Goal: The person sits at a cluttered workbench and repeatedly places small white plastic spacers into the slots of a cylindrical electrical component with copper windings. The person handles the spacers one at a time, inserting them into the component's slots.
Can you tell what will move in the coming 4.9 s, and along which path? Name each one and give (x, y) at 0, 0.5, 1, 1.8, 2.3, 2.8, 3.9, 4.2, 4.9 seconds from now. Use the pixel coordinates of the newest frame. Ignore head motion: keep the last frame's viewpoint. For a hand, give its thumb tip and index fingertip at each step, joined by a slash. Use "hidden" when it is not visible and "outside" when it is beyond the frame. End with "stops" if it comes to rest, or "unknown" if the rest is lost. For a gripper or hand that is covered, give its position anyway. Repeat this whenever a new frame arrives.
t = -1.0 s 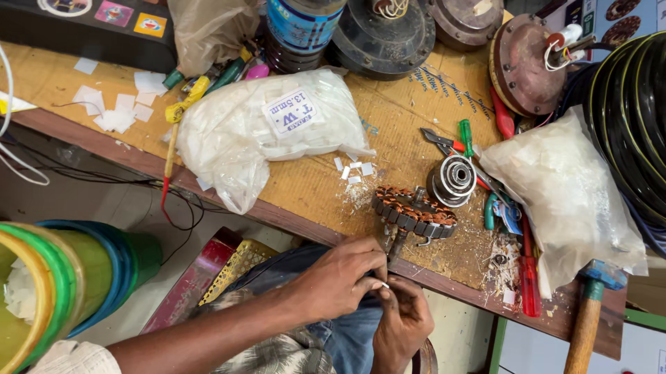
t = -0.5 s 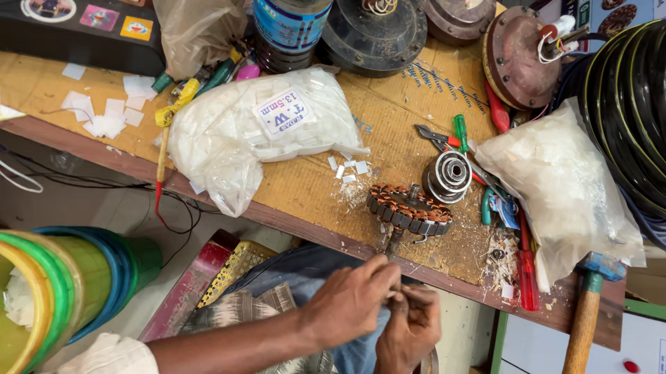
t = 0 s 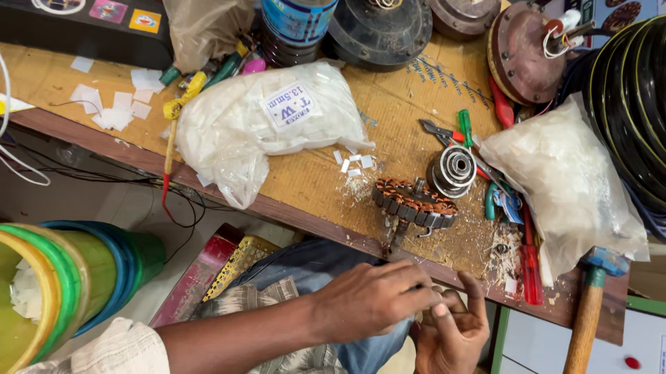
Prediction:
copper-wound motor stator with shaft: (414, 204) (414, 204) (424, 211) (431, 210) (432, 207) (431, 205) (434, 213) (433, 217) (438, 218)
small white plastic spacer: (421, 286) (447, 283) (474, 279) (438, 237) (440, 233) (442, 232) (451, 227) stops
left hand: (407, 306)/(433, 295) (420, 308)/(421, 300) (410, 233)/(450, 209) (434, 225)/(461, 167) (436, 222)/(458, 175) (432, 217)/(446, 190) (427, 226)/(454, 202) (441, 236)/(456, 191) (445, 232)/(450, 207)
right hand: (435, 306)/(460, 274) (422, 299)/(428, 301) (475, 287)/(482, 281) (443, 239)/(452, 242) (442, 235)/(453, 239) (449, 228)/(457, 229) (461, 226)/(466, 229) (460, 233)/(471, 231) (455, 232)/(461, 235)

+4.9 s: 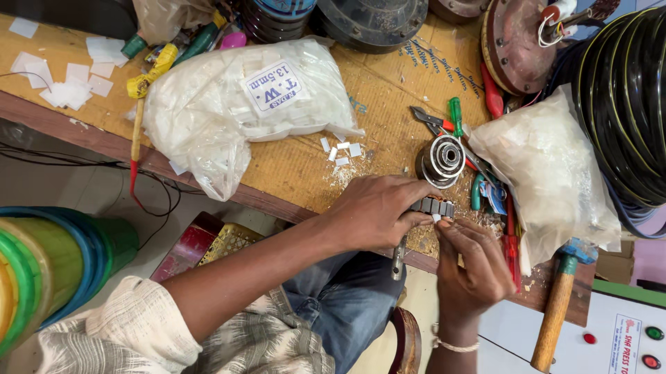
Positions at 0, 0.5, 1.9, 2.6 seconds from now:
copper-wound motor stator with shaft: (424, 207) (425, 221) (414, 235) (416, 233)
small white plastic spacer: (436, 218) (433, 234) (419, 250) hidden
left hand: (431, 222)/(436, 196) (423, 241)/(439, 207) (416, 250)/(416, 221) (403, 227)/(434, 217)
right hand: (440, 222)/(446, 224) (424, 236)/(450, 217) (418, 243)/(441, 228) (440, 287)/(430, 266)

